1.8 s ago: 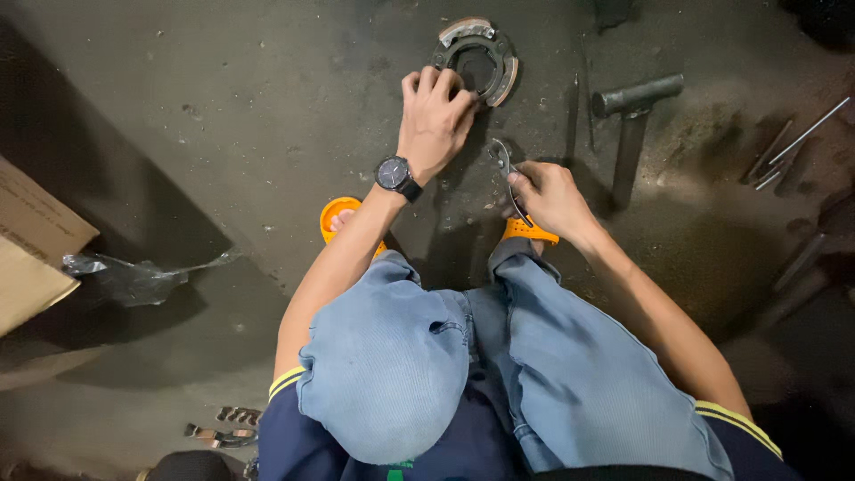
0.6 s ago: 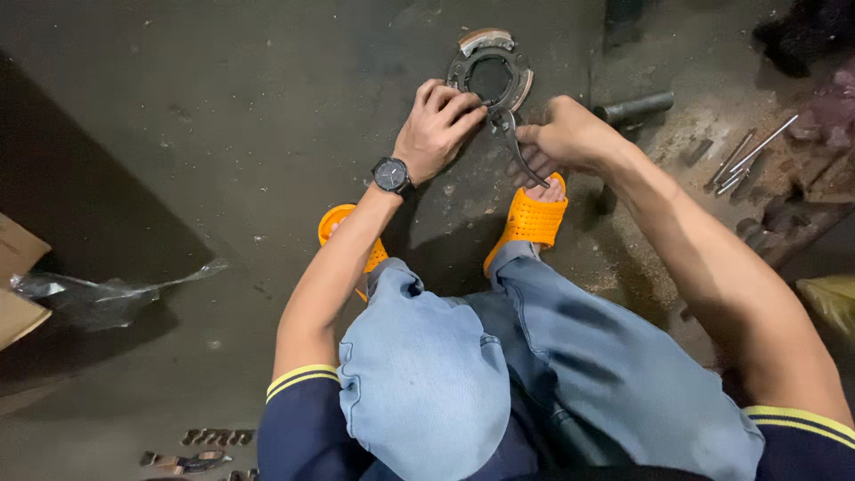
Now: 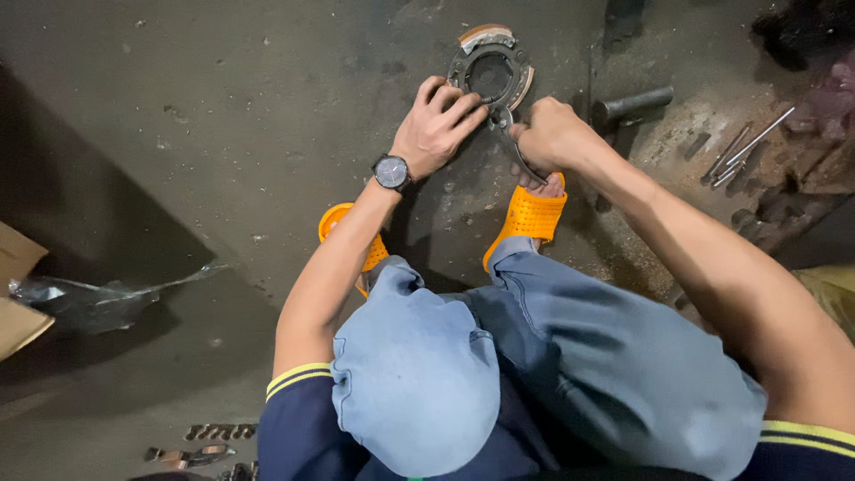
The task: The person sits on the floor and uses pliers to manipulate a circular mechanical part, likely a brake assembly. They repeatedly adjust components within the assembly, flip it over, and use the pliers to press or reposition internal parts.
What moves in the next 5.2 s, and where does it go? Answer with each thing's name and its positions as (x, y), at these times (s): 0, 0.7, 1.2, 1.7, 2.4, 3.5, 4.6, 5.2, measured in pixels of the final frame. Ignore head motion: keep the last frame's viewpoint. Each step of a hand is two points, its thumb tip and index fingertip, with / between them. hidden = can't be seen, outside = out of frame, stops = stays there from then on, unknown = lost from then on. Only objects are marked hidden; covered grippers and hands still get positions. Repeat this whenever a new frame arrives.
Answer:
metal pliers: (517, 144) (517, 142) (499, 123) (581, 154) (537, 152) (506, 106) (603, 142) (515, 169)
left hand: (469, 115)/(483, 107) (471, 114)/(481, 111) (403, 38)/(409, 23) outside outside (483, 82)/(483, 78) (445, 77)/(420, 43) (463, 97)/(519, 32)
right hand: (512, 128)/(522, 161) (513, 128)/(525, 161) (504, 141)/(508, 142) (559, 150)/(555, 145) (519, 157)/(510, 155) (500, 113)/(505, 139) (585, 153)/(577, 156) (511, 179)/(511, 187)

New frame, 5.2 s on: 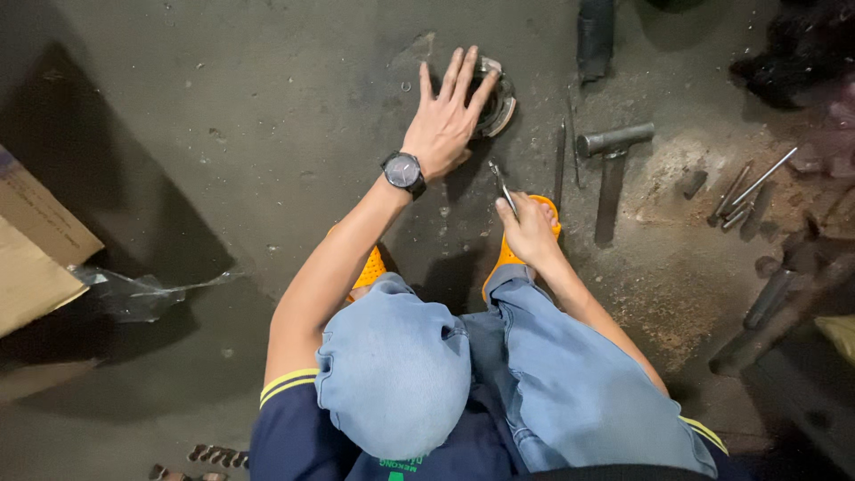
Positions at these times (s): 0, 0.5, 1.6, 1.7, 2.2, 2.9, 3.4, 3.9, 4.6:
metal pliers: (505, 192) (503, 156) (498, 155) (497, 157) (496, 154) (498, 154) (511, 165) (496, 144) (495, 141)
left hand: (453, 125)/(496, 69) (474, 138)/(491, 44) (415, 100)/(407, 93) (429, 109)/(424, 108) (478, 123)/(474, 118) (472, 140)/(474, 122) (477, 124)/(478, 122) (457, 129)/(472, 123) (461, 129)/(472, 123)
right hand: (499, 200)/(503, 211) (494, 168)/(505, 183) (488, 162)/(496, 179) (488, 162)/(496, 178) (486, 162)/(495, 177) (487, 161)/(496, 175) (506, 173)/(505, 180) (500, 137)/(504, 158) (501, 137)/(520, 153)

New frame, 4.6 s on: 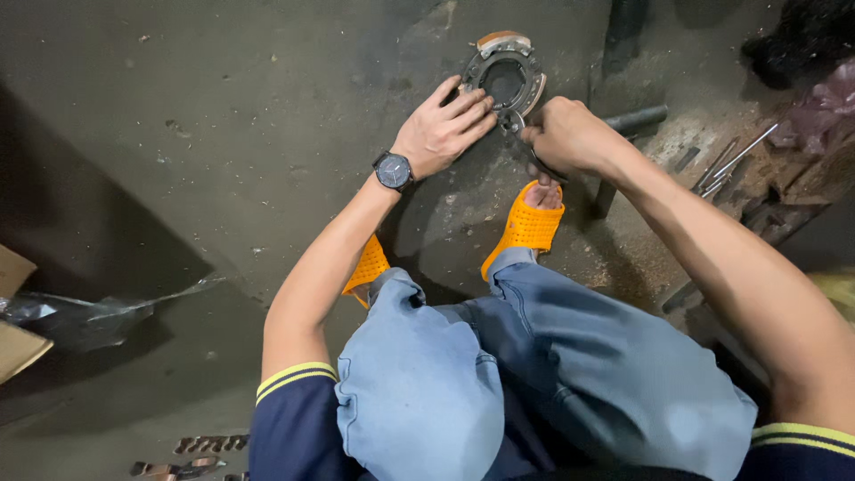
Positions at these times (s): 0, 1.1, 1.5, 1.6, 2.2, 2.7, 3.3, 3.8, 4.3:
metal pliers: (526, 144) (548, 138) (523, 142) (521, 141) (523, 140) (522, 155) (515, 180) (459, 195) (459, 195)
left hand: (480, 124)/(492, 116) (477, 123)/(488, 118) (476, 123)/(489, 116) (476, 123)/(490, 115) (479, 119)/(490, 113) (470, 129)/(485, 121) (494, 101)/(493, 111) (470, 112)/(473, 105) (381, 185)/(382, 186)
right hand: (524, 132)/(543, 150) (551, 145)/(558, 169) (522, 134)/(530, 160) (520, 131)/(528, 162) (531, 137)/(532, 151) (524, 140)/(550, 163) (516, 188)/(518, 194) (534, 129)/(528, 126) (495, 92)/(496, 89)

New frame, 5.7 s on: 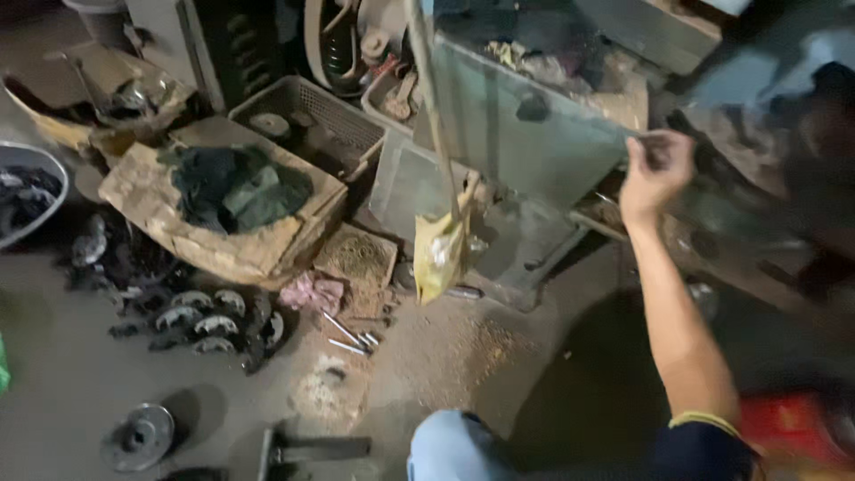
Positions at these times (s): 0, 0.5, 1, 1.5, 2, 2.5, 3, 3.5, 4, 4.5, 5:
metal pliers: (261, 318) (261, 318) (261, 318) (261, 318) (261, 318) (261, 318) (261, 318) (261, 318) (261, 318) (293, 338) (325, 358)
grey-green metal toolbox lid: (541, 83) (602, 99) outside outside outside outside outside outside hidden hidden hidden
right hand: (633, 137)/(654, 135) (757, 144)/(765, 157) (778, 153)/(768, 175) outside outside outside outside (651, 141)/(654, 155) (499, 336)/(501, 316) (333, 357)/(320, 341) (301, 394)/(292, 389)

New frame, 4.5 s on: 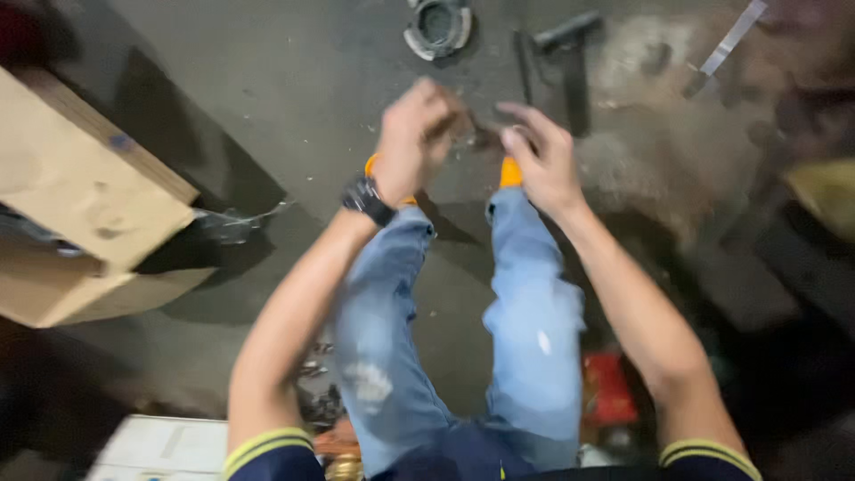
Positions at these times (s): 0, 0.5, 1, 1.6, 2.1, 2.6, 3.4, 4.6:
round metal clutch shoe assembly: (438, 24) (438, 24) (438, 24) (310, 30) (305, 18) (308, 17) (279, 38) (334, 10)
metal pliers: (464, 109) (401, 162) (338, 124) (391, 84) (380, 82) (371, 20) (386, 78) (376, 50)
left hand: (467, 123)/(466, 123) (340, 144)/(337, 140) (316, 122)/(313, 121) (330, 49)/(332, 50) (331, 47)/(329, 36) (332, 32)/(327, 34) (287, 93)/(285, 90) (347, 50)/outside
right hand: (499, 148)/(498, 124) (403, 170)/(402, 159) (341, 129)/(358, 144) (387, 88)/(391, 101) (380, 89)/(383, 99) (363, 36)/(371, 43) (387, 95)/(388, 100) (373, 60)/(390, 69)

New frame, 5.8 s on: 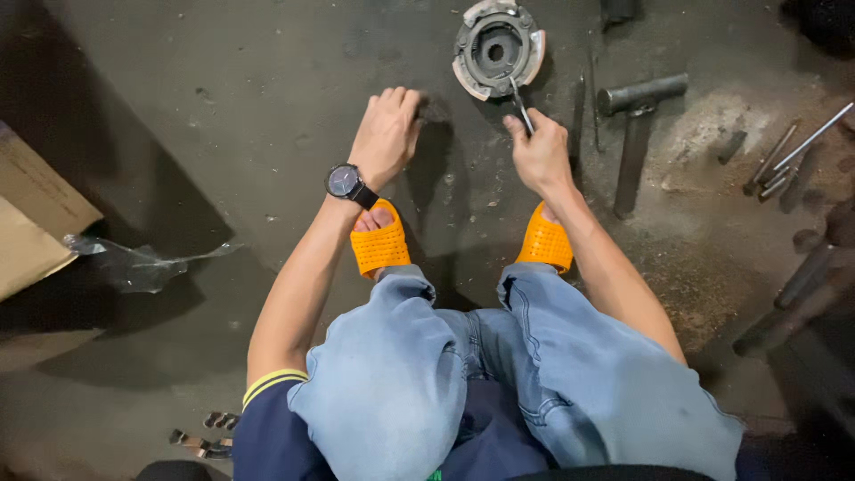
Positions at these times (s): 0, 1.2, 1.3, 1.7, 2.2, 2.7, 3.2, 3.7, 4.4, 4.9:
metal pliers: (522, 108) (510, 113) (509, 113) (509, 113) (525, 133) (519, 117) (508, 105) (506, 101) (503, 98) (516, 105)
left hand: (415, 119)/(418, 110) (486, 104)/(483, 83) (485, 97)/(482, 83) (485, 91)/(484, 90) (486, 101)/(483, 87) (475, 94)/(480, 79) (463, 90)/(476, 86) stops
right hand: (508, 116)/(526, 139) (499, 124)/(517, 140) (498, 123)/(517, 140) (502, 121)/(519, 143) (526, 137)/(530, 156) (520, 111)/(522, 129) (511, 100)/(517, 123) (507, 95)/(513, 124) (505, 96)/(515, 124) (516, 101)/(540, 114)

